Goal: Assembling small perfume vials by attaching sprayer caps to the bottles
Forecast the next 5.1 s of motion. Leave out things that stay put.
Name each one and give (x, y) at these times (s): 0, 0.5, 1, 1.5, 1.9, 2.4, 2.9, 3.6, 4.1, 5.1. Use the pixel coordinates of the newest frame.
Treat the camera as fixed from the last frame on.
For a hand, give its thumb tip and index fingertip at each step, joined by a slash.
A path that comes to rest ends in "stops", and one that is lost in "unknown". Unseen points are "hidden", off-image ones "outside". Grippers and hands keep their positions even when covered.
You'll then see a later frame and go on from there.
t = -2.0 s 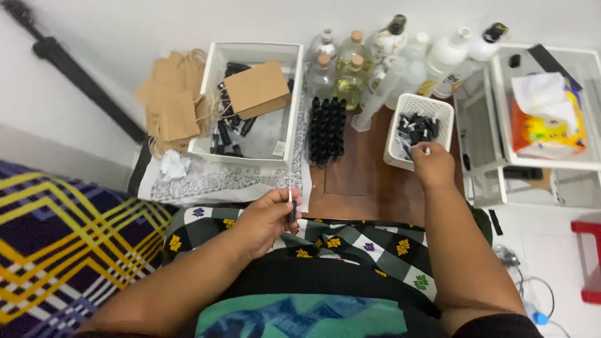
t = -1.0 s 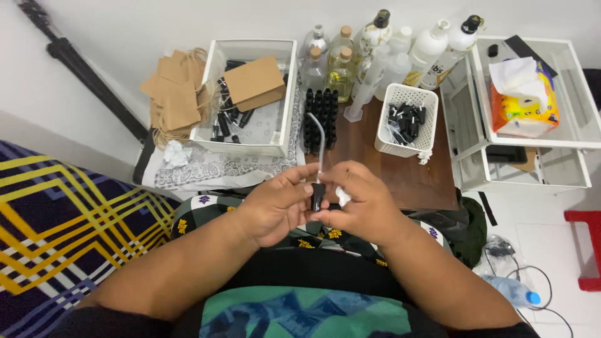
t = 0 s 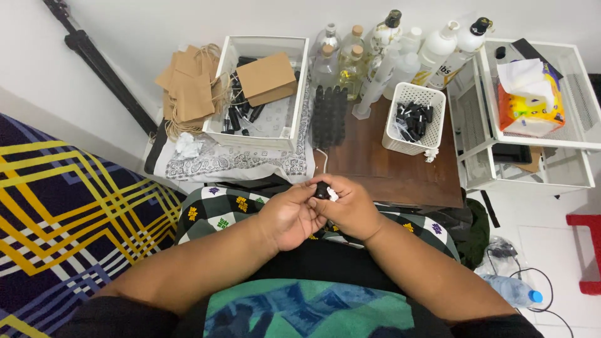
black sprayer cap: (322, 191) (319, 191) (322, 194) (319, 199) (312, 190) (313, 184) (312, 187) (310, 184) (308, 187) (310, 190)
crumpled white tissue: (332, 194) (329, 195) (332, 197) (329, 201) (342, 191) (333, 188) (325, 190) (317, 193) stops
thin clear dip tube: (325, 160) (319, 165) (322, 162) (320, 164) (311, 165) hidden hidden hidden hidden (309, 143)
left hand: (317, 186)/(319, 182) (313, 187)/(316, 180) (315, 190)/(318, 184) (315, 195)/(312, 189) (309, 187)/(305, 177) (310, 185)/(307, 175) (311, 187)/(314, 175) (305, 186)/(312, 174) stops
right hand: (309, 198)/(309, 176) (306, 201)/(307, 176) (307, 205)/(307, 182) (304, 212)/(306, 186) (312, 206)/(327, 164) (332, 197)/(335, 187) (324, 191)/(322, 187) (315, 194)/(313, 189) (310, 199)/(311, 192) (315, 195)/(317, 192)

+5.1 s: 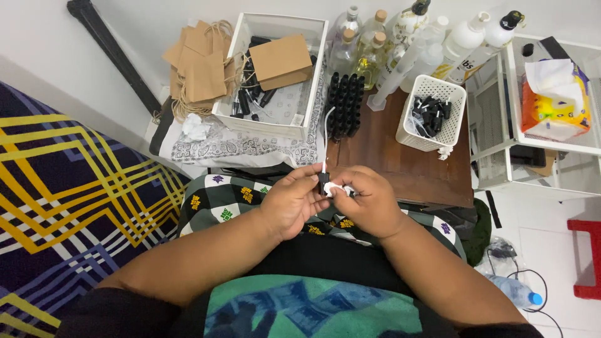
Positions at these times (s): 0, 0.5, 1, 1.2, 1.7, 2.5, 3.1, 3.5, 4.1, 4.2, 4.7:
crumpled white tissue: (336, 190) (346, 174) (341, 173) (334, 173) (346, 169) (394, 141) (347, 180) (383, 157) (361, 193) (371, 171) (334, 178)
thin clear dip tube: (326, 133) (332, 141) (348, 147) (353, 148) (360, 156) (366, 179) (352, 154) (349, 173) (346, 203) (358, 200) (337, 162)
left hand: (318, 177)/(324, 167) (325, 180)/(327, 172) (330, 181)/(335, 184) (328, 178)/(329, 185) (333, 185)/(333, 190) (335, 199)/(333, 206) (338, 195)/(335, 199) (341, 219)/(341, 223) (334, 206)/(332, 214) (330, 205)/(331, 213) (324, 194)/(325, 204)
right hand: (331, 189)/(334, 185) (343, 174)/(346, 169) (340, 177)/(354, 173) (333, 174)/(333, 175) (348, 165)/(346, 168) (404, 139)/(399, 148) (339, 180)/(337, 180) (381, 154)/(384, 165) (355, 201)/(352, 197) (368, 168)/(364, 172) (325, 180)/(324, 194)

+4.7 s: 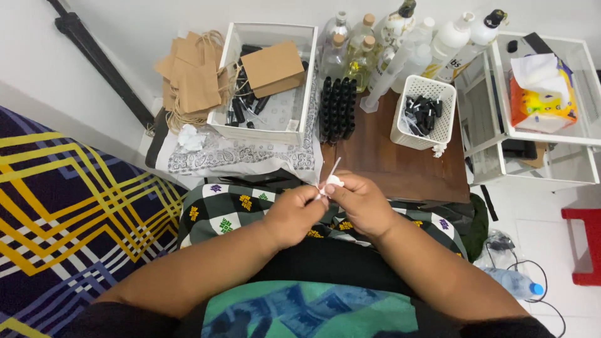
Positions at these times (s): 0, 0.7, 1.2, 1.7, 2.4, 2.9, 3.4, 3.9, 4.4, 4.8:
black sprayer cap: hidden hidden hidden hidden (318, 179) (322, 160) (328, 151) (333, 155) (336, 181) (340, 191)
crumpled white tissue: (333, 182) (355, 150) (321, 173) (366, 133) (375, 161) (380, 177) (418, 126) (426, 117) (348, 174) (350, 193)
thin clear dip tube: (335, 166) (330, 171) (332, 158) (335, 171) (348, 160) (357, 153) (410, 117) hidden hidden hidden
left hand: (324, 198)/(325, 208) (312, 198)/(316, 204) (312, 188)/(315, 195) (312, 191)/(318, 197) (340, 176)/(337, 173) (334, 157)/(335, 153) (329, 151)/(329, 136) (332, 155)/(331, 150) (332, 176)/(339, 175) (330, 180)/(335, 183)
right hand: (325, 185)/(324, 198) (353, 147)/(345, 148) (313, 175)/(314, 182) (368, 130)/(361, 131) (345, 191)/(336, 196) (380, 167)/(370, 165) (415, 126)/(414, 126) (427, 118)/(429, 113) (351, 175)/(344, 164) (347, 199)/(347, 189)

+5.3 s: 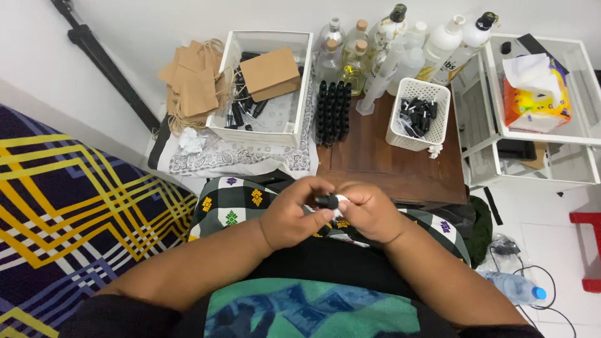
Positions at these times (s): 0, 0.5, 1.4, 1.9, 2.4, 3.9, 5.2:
black sprayer cap: (326, 202) (314, 189) (369, 127) (442, 120) hidden hidden hidden
crumpled white tissue: (339, 204) (334, 197) (379, 144) (447, 129) (444, 132) (341, 171) (348, 191)
left hand: (333, 213)/(333, 186) (319, 198)/(316, 180) (302, 184)/(299, 171) (235, 128)/(242, 127) (246, 113)/(243, 109) (328, 173)/(328, 175) (340, 198)/(340, 198)
right hand: (333, 203)/(345, 215) (335, 195)/(330, 204) (382, 135)/(375, 136) (450, 121)/(448, 127) (447, 122)/(448, 125) (345, 176)/(344, 159) (345, 189)/(340, 183)

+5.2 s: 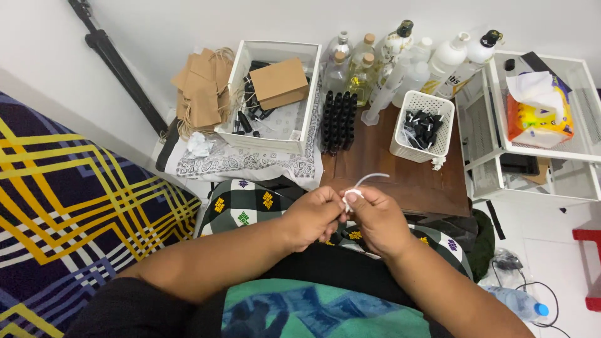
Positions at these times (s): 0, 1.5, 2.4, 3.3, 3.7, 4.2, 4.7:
crumpled white tissue: (350, 198) (357, 180) (338, 204) (333, 226) (332, 217) (331, 205) (332, 195)
black sprayer cap with dip tube: hidden (311, 192) (322, 191) (320, 195) (308, 189) (298, 193) (285, 190)
small clear plastic overcap: hidden (311, 199) (329, 196) (323, 202) (320, 205) (323, 198) (306, 193)
left hand: (342, 204)/(342, 204) (308, 181)/(316, 176) (322, 181)/(331, 180) (321, 189)/(330, 191) (298, 172)/(313, 180) (321, 199)/(305, 187) (312, 199)/(293, 183)
right hand: (347, 195)/(342, 190) (356, 167)/(354, 166) (319, 201)/(339, 214) (322, 202)/(328, 222) (315, 210)/(329, 209) (316, 206)/(327, 196) (330, 201)/(334, 187)

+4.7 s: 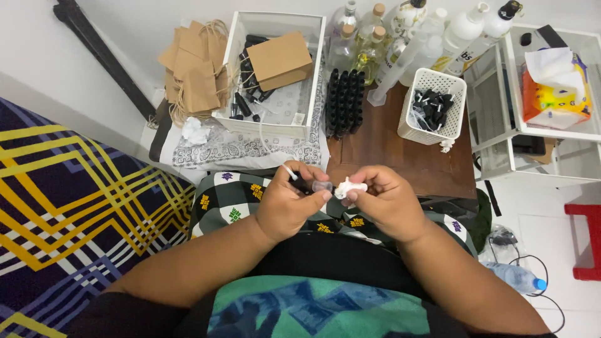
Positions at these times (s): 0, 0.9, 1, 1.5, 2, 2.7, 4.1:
crumpled white tissue: (349, 189) (332, 185) (333, 183) (331, 192) (329, 194) (329, 186) (352, 193)
black sprayer cap with dip tube: (300, 184) (296, 181) (295, 181) (299, 185) (300, 188) (296, 180) (331, 198)
left hand: (329, 193)/(307, 177) (324, 186)/(306, 177) (323, 186)/(304, 175) (329, 195)/(310, 184) (329, 199)/(311, 189) (330, 193)/(306, 183) (365, 211)/(345, 206)
right hand: (348, 195)/(351, 180) (330, 190)/(328, 175) (330, 188)/(333, 179) (335, 191)/(335, 181) (332, 194)/(335, 189) (331, 185)/(327, 182) (353, 196)/(353, 196)

